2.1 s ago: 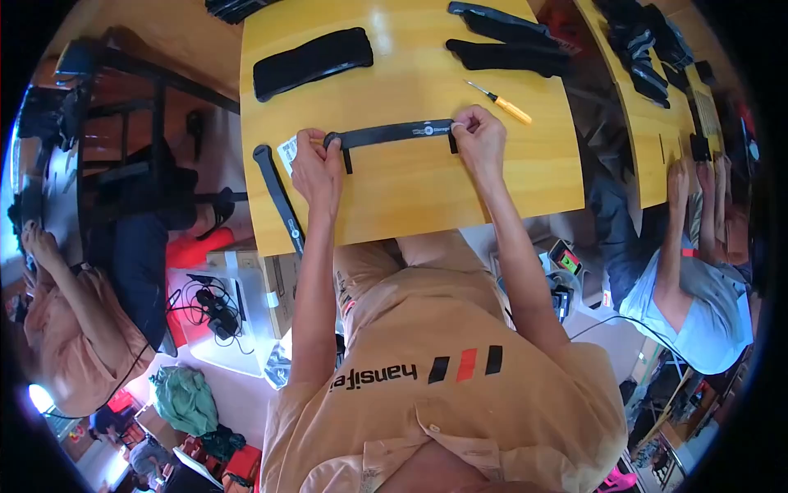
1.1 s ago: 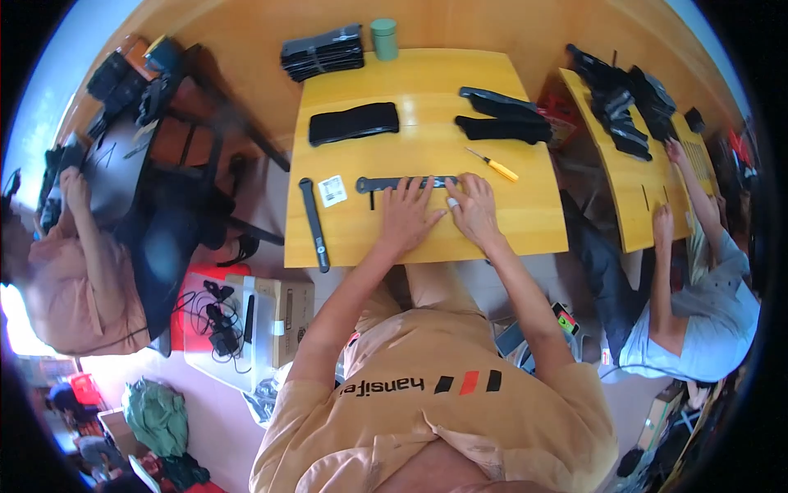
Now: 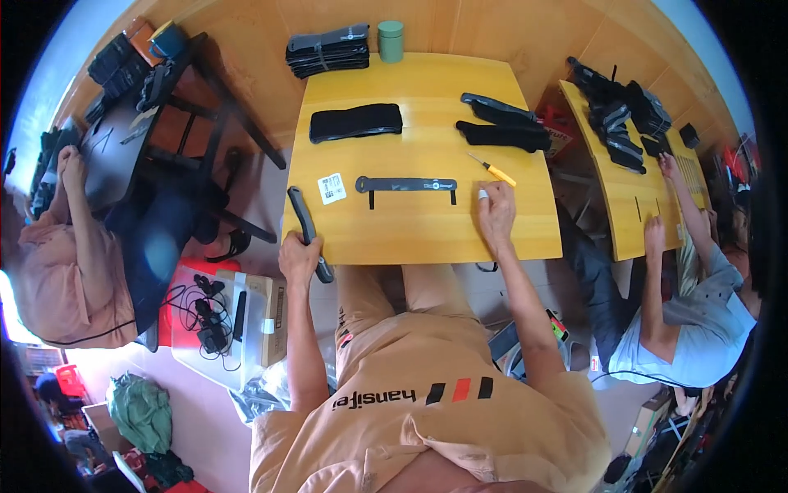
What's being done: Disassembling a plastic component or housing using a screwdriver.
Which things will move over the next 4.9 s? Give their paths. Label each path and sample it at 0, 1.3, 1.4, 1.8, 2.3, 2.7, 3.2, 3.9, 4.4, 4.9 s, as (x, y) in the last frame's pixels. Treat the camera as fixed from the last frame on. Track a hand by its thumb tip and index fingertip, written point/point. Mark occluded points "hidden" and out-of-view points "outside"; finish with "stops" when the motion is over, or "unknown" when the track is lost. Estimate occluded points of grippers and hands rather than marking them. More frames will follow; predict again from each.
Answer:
yellow-handled screwdriver: (494, 170) (430, 227) (425, 238) (414, 254) (422, 256) (429, 261) (431, 260) (439, 259) stops
stack of black straps: (307, 229) (315, 192) (312, 194) (310, 196) (313, 193) (311, 189) (324, 188) (336, 181) stops
left hand: (316, 238)/(304, 245) (346, 202)/(359, 193) (337, 202)/(353, 195) (341, 212)/(356, 202) (367, 215)/(363, 198) (383, 217)/(368, 197) (389, 218)/(379, 200) (393, 217)/(386, 202) (400, 220)/(386, 202) (406, 227)/(394, 206)
right hand: (485, 195)/(484, 185) (432, 222)/(412, 196) (428, 240)/(405, 210) (424, 256)/(397, 224) (428, 254)/(404, 222) (433, 252)/(412, 217) (434, 259)/(413, 219) (442, 255)/(420, 225) stops

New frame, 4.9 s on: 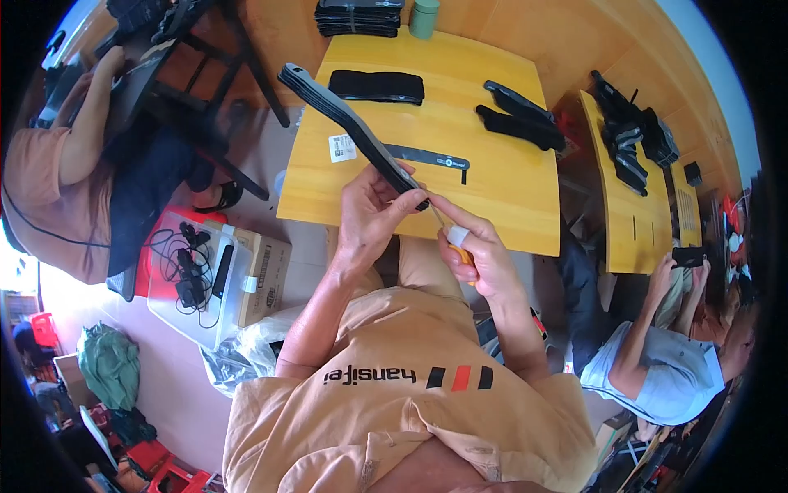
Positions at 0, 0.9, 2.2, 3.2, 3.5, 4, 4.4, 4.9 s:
yellow-handled screwdriver: (449, 233) (452, 230) (442, 226) (455, 226) (451, 224) (455, 228) (489, 221) (465, 235)
stack of black straps: (359, 134) (370, 129) (348, 139) (365, 136) (363, 134) (370, 134) (384, 150) (380, 145)
right hand: (451, 232)/(431, 197) (448, 230)/(431, 196) (437, 234)/(427, 192) (443, 228)/(425, 192) (440, 227)/(426, 190) (441, 233)/(424, 197) (474, 226)/(461, 183) (451, 242)/(433, 204)

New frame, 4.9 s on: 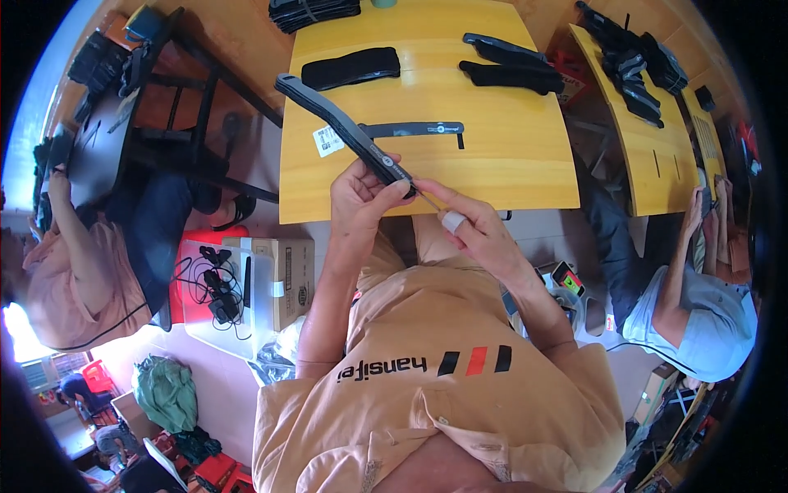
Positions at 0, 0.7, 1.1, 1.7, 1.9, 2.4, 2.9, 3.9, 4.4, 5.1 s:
yellow-handled screwdriver: (446, 217) (436, 211) (471, 172) (498, 112) stops
stack of black straps: (350, 133) (346, 134) (375, 147) (351, 162) (354, 158) (388, 150) (398, 146) (408, 155) (427, 178) (330, 227)
black strap with white logo: hidden hidden hidden hidden hidden hidden hidden hidden (435, 227) (664, 128)
left hand: (404, 184)/(397, 159) (410, 186)/(398, 162) (421, 213)/(423, 184) (390, 199)/(392, 181) (397, 197)/(397, 183) (415, 228)/(417, 210) (421, 224)/(427, 202) (430, 210)/(432, 195) (427, 238)/(442, 223) (324, 278)/(336, 276)
right hand: (447, 218)/(420, 181) (434, 209)/(415, 177) (476, 166)/(450, 151) (501, 114)/(494, 101) (469, 147)/(466, 136) (425, 237)/(423, 235) (434, 236)/(426, 237) (443, 230)/(443, 223) (451, 210)/(467, 235) (703, 159)/(695, 161)

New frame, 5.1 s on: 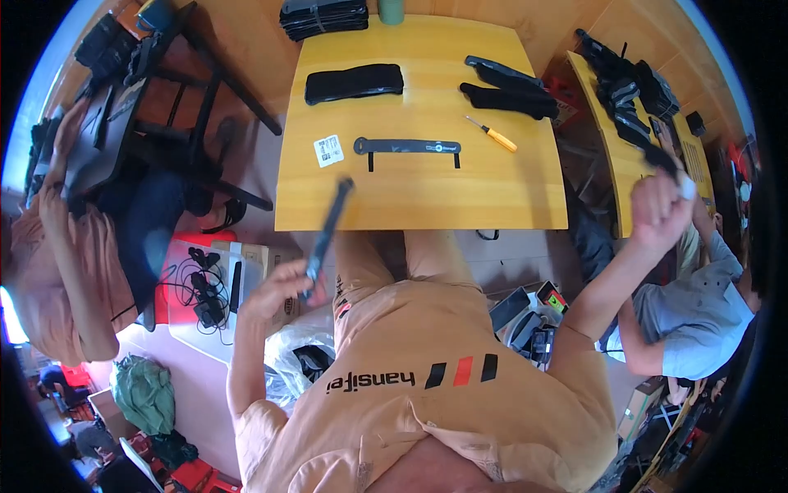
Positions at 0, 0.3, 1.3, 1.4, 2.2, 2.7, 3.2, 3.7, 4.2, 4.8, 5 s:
stack of black straps: (326, 237) (314, 185) (306, 171) stops
black strap with white logo: (653, 154) (524, 167) (404, 204) (406, 198) (411, 147) stops
left hand: (317, 287)/(329, 286) (314, 214)/(317, 212) (372, 201)/(377, 201) (365, 202)/(365, 197) (356, 155)/(355, 156) stops
right hand: (689, 182)/(681, 184) (566, 189)/(555, 194) (466, 205)/(462, 193) (468, 200)/(466, 190) (463, 159)/(462, 155) stops

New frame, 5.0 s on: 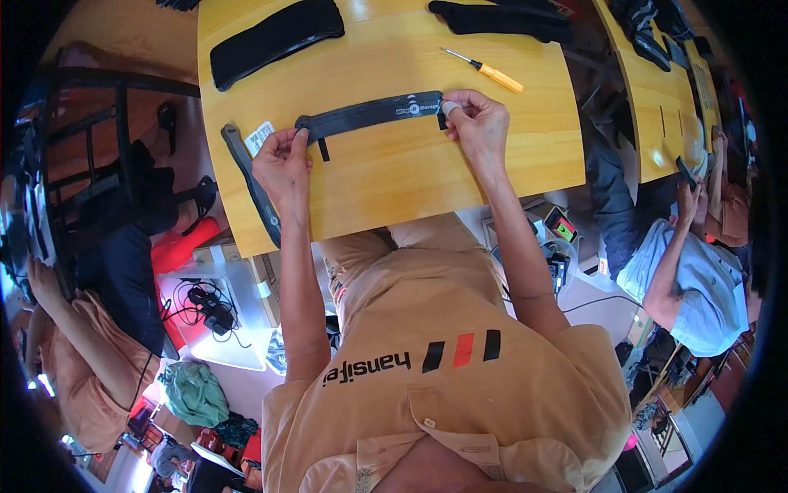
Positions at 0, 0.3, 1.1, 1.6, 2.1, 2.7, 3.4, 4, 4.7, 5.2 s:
yellow-handled screwdriver: (485, 69) (485, 69) hidden hidden (486, 61) (408, 218) (424, 277) (422, 276) (421, 270) (415, 269)
stack of black straps: (248, 176) (248, 176) (248, 176) (251, 168) (287, 185) (289, 177) (246, 226) (233, 233) (233, 256) (253, 287)
left hand: (303, 131)/(300, 134) (303, 130)/(299, 135) (287, 135)/(289, 138) (270, 202)/(257, 204) (302, 232)/(310, 193) (353, 224)/(348, 196) (303, 259)/(310, 230) (333, 263)/(308, 232) (342, 262)/(308, 239) (358, 267)/(322, 248)
right hand: (447, 103)/(444, 99) (446, 103)/(444, 101) (456, 95)/(450, 92) (469, 134)/(463, 128) (494, 74)/(485, 51) (385, 247)/(373, 227) (438, 289)/(392, 261) (430, 283)/(382, 248) (426, 283)/(382, 243) (414, 284)/(382, 228)

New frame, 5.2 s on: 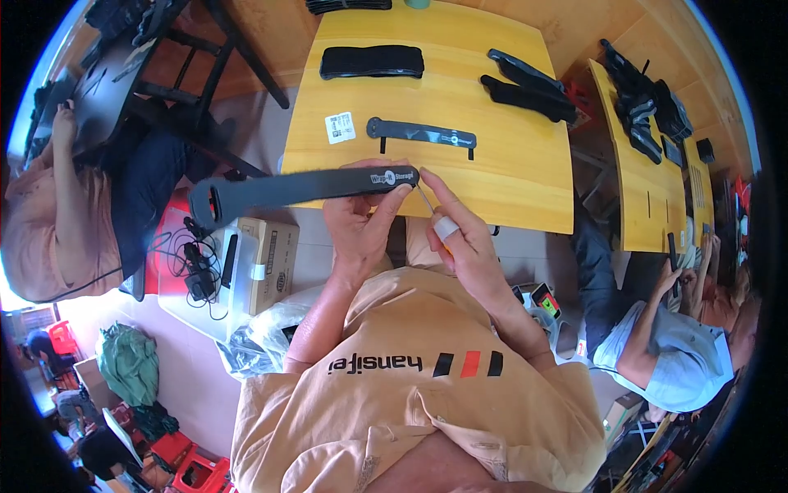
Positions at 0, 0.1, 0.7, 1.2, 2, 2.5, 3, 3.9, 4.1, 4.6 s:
yellow-handled screwdriver: (438, 222) (436, 223) (436, 218) (426, 206) (436, 191) (433, 198) (431, 204) (480, 194) (451, 213) (438, 221)
stack of black straps: (310, 186) (314, 208) (313, 203) (327, 217) (319, 124) (352, 120) (376, 134) (387, 148) (399, 152) (423, 166)
left hand: (406, 188)/(389, 162) (407, 188)/(386, 163) (400, 183)/(380, 160) (401, 180)/(385, 159) (389, 165)/(390, 148) (380, 157)/(392, 158) (382, 160)/(399, 168) (409, 197)/(418, 183) (415, 200)/(424, 187) (422, 225)/(430, 212)
right hand: (439, 221)/(427, 174) (438, 219)/(425, 172) (434, 226)/(407, 184) (426, 202)/(411, 166) (432, 199)/(413, 166) (437, 205)/(407, 171) (434, 202)/(406, 170) (457, 201)/(455, 197) (427, 228)/(435, 217) (431, 230)/(433, 229)

